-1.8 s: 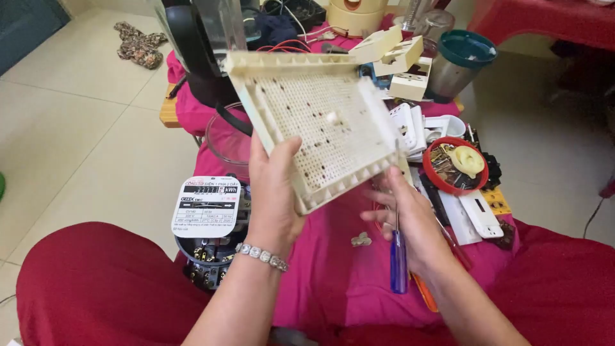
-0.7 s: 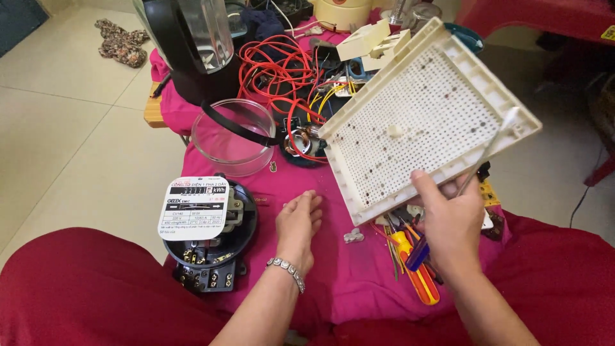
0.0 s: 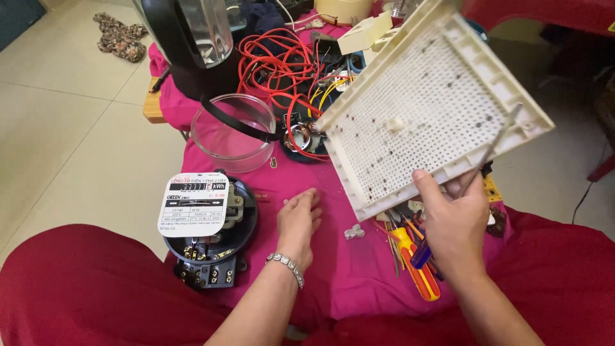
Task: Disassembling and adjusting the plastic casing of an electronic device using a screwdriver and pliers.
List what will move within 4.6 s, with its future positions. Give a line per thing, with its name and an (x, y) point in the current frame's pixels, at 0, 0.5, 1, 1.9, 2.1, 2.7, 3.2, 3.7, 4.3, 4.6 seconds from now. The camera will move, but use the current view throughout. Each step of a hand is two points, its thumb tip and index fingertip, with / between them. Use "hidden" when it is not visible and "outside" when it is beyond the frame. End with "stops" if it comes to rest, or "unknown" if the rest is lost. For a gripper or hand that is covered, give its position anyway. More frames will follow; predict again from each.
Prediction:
cream perforated plastic casing: (428, 115) (420, 116) (421, 106) (388, 116) (391, 119) (363, 101) (289, 85) (334, 83) (376, 82) (387, 82)
purple-handled screwdriver: (459, 194) (456, 194) (456, 185) (430, 184) (433, 187) (415, 193) (395, 216) (398, 205) (428, 196) (434, 213)
left hand: (311, 195)/(314, 190) (313, 196)/(315, 193) (314, 197)/(317, 195) (313, 160)/(314, 161) (327, 169)/(325, 166) (297, 155)/(297, 147) (275, 127)/(261, 115) (336, 132)/(309, 104) (396, 144)/(363, 84) (399, 154)/(376, 85)
right hand: (422, 174)/(447, 160) (414, 177)/(440, 165) (416, 170)/(443, 158) (404, 163)/(414, 163) (406, 164)/(417, 165) (389, 159)/(386, 174) (384, 185)/(364, 189) (393, 180)/(390, 155) (423, 187)/(415, 141) (424, 205)/(417, 161)

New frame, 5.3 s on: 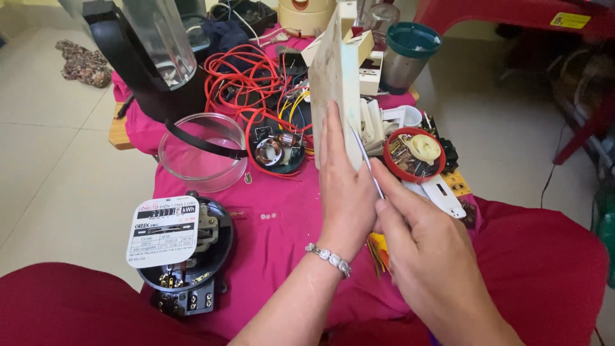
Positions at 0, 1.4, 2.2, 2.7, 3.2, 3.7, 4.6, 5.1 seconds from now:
purple-handled screwdriver: (392, 219) (393, 217) (395, 219) (394, 210) (389, 210) (391, 183) (385, 190) (389, 176)
left hand: (363, 167)/(333, 105) (362, 171)/(330, 113) (364, 172)/(332, 113) (365, 171)/(331, 115) (359, 172)/(326, 112) (363, 177)/(329, 118) (361, 181)/(327, 121) (359, 181)/(328, 123)
right hand: (384, 212)/(374, 172) (385, 212)/(379, 169) (388, 214)/(379, 174) (387, 208)/(382, 167) (382, 209)/(373, 169) (384, 177)/(375, 133) (379, 190)/(373, 145) (383, 172)/(377, 125)

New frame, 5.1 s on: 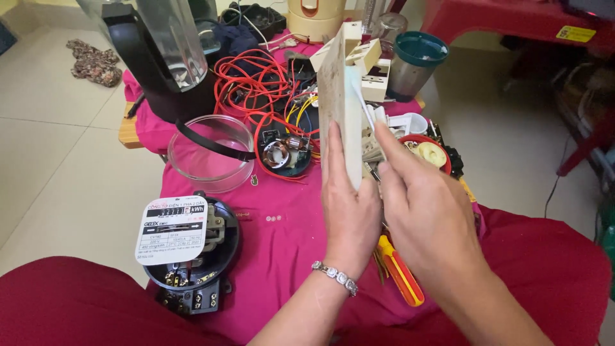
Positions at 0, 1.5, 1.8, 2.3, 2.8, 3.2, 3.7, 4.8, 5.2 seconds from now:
cream perforated plastic casing: (343, 111) (337, 109) (337, 110) (339, 111) (342, 106) (344, 98) (347, 106) (353, 133) (366, 131)
purple-handled screwdriver: (394, 178) (385, 163) (384, 164) (390, 177) (390, 179) (392, 156) (401, 165) (434, 199) (451, 186)
left hand: (364, 183)/(334, 125) (358, 185)/(330, 125) (358, 184)/(328, 125) (357, 186)/(330, 126) (354, 176)/(330, 118) (350, 171)/(328, 114) (316, 141)/(318, 94) (346, 156)/(338, 121) (366, 143)/(354, 118)
right hand: (389, 174)/(383, 127) (379, 161)/(375, 116) (380, 161)/(375, 116) (386, 173)/(377, 126) (385, 170)/(378, 128) (388, 148)/(379, 108) (392, 156)/(380, 115) (417, 175)/(401, 154) (439, 161)/(426, 125)

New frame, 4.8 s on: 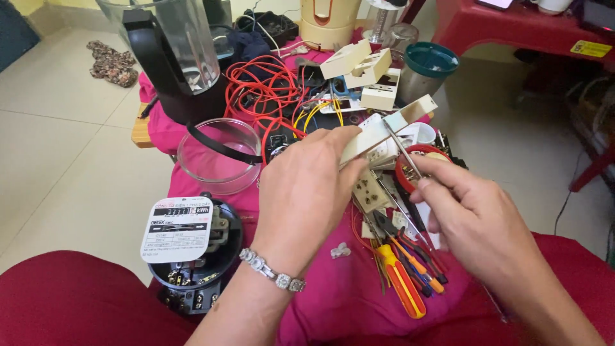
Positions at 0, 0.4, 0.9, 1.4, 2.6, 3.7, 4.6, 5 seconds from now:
cream perforated plastic casing: (365, 144) (378, 143) (386, 142) (393, 142) (391, 138) (391, 136) (394, 134) (382, 124)
purple-handled screwdriver: (444, 213) (461, 201) (458, 202) (452, 202) (456, 197) (448, 203) (465, 203) (412, 184)
left hand: (357, 166)/(351, 132) (378, 154)/(367, 129) (382, 153)/(371, 132) (389, 152)/(377, 140) (387, 147)/(375, 138) (388, 145)/(375, 135) (389, 145)/(376, 134) (380, 141)/(360, 109)
right hand: (427, 189)/(412, 167) (450, 176)/(438, 139) (445, 180)/(435, 141) (437, 177)/(426, 143) (444, 164)/(435, 138) (435, 179)/(420, 149) (454, 167)/(448, 136) (409, 147)/(406, 107)

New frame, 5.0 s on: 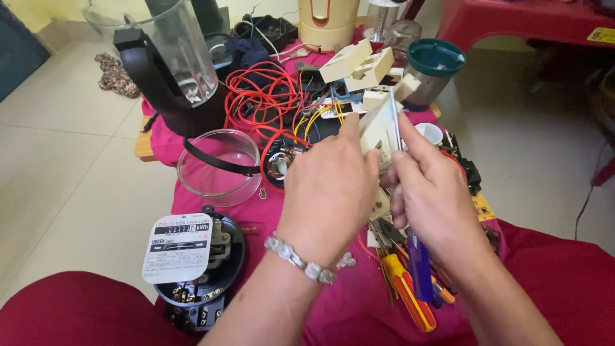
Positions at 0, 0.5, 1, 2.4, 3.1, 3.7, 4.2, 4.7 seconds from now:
cream perforated plastic casing: (371, 136) (364, 166) (366, 168) (367, 169) (365, 167) (366, 170) stops
purple-handled screwdriver: (406, 197) (454, 252) (471, 258) (473, 256) (473, 261) (472, 259) (472, 277) (471, 266)
left hand: (369, 155)/(347, 121) (396, 192)/(400, 140) (399, 201)/(404, 146) (401, 202)/(407, 152) stops
right hand: (400, 159)/(396, 115) (437, 199)/(425, 165) (449, 204)/(433, 172) (453, 199)/(438, 170) (448, 203)/(435, 172) (449, 201)/(437, 173) (442, 220)/(429, 186) (448, 209)/(434, 178)

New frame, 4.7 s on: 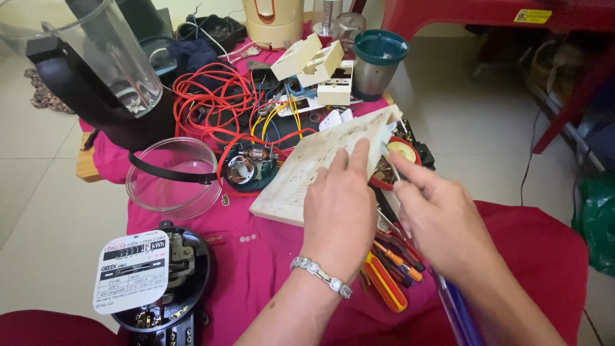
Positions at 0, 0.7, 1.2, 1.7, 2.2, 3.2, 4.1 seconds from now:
cream perforated plastic casing: (323, 161) (321, 164) (321, 164) (323, 163) (323, 164) (275, 137) (278, 146)
purple-handled screwdriver: (428, 242) (429, 242) (429, 244) (433, 239) (428, 240) (312, 259) (305, 266)
left hand: (358, 191)/(360, 141) (359, 196)/(362, 145) (358, 195)/(361, 145) (359, 195)/(363, 144) (357, 197)/(361, 146) (234, 167)/(218, 140) (234, 185)/(226, 157)
right hand: (401, 189)/(388, 160) (403, 187)/(389, 158) (402, 187)/(389, 162) (412, 181)/(401, 155) (408, 183)/(398, 157) (312, 242)/(304, 223) (316, 263)/(310, 249)

